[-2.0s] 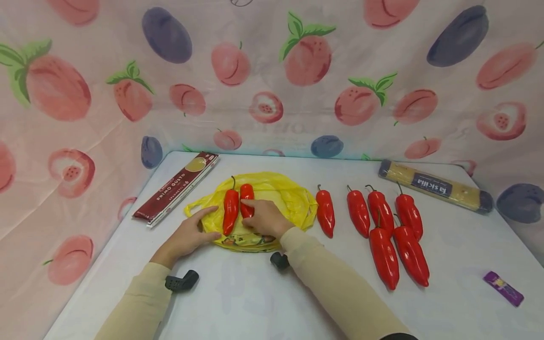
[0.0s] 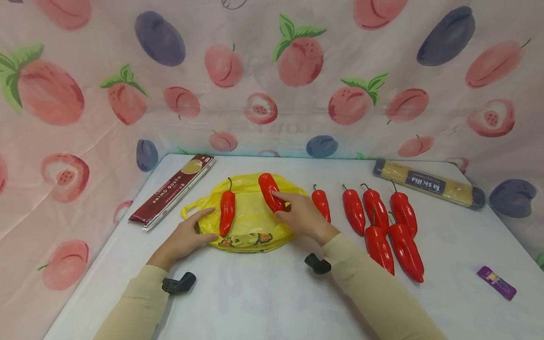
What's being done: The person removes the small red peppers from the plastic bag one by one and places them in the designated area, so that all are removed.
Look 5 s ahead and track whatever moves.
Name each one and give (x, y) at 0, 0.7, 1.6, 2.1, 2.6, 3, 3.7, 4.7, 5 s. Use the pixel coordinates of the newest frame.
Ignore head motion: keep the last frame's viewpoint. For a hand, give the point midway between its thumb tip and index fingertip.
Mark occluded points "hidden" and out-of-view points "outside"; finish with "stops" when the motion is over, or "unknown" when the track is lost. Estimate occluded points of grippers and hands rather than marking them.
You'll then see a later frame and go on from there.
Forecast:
red pepper without stem: (271, 194) (303, 192) (338, 208) (347, 219) (345, 226) (343, 232) (344, 238) (346, 242) (344, 236)
right hand: (276, 203) (306, 204) (342, 219) (350, 231) (347, 238) (345, 242) (345, 247) (347, 251) (350, 242)

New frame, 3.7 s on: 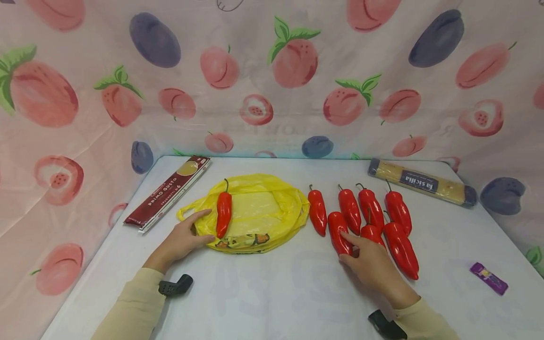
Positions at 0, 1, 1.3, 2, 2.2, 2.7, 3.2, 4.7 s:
red pepper with stem: (224, 212) (224, 212) (224, 212) (224, 212) (224, 212) (224, 212) (224, 212) (212, 213)
right hand: (342, 246) (343, 250) (346, 241) (302, 224) (289, 224) (259, 220) (225, 217) (211, 216)

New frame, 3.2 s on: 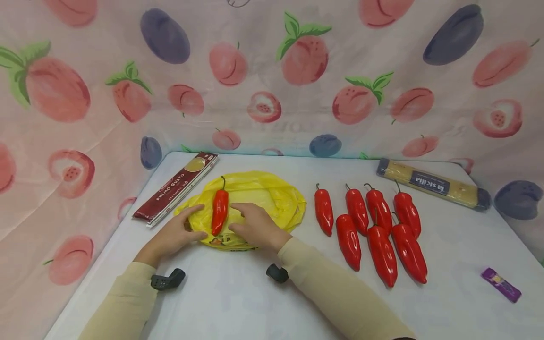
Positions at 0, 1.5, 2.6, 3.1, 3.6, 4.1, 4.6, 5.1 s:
red pepper with stem: (219, 211) (220, 211) (226, 210) (225, 209) (225, 209) (229, 209) (242, 202) (262, 204)
right hand: (231, 215) (217, 213) (230, 212) (221, 206) (221, 210) (224, 210) (235, 202) (255, 204)

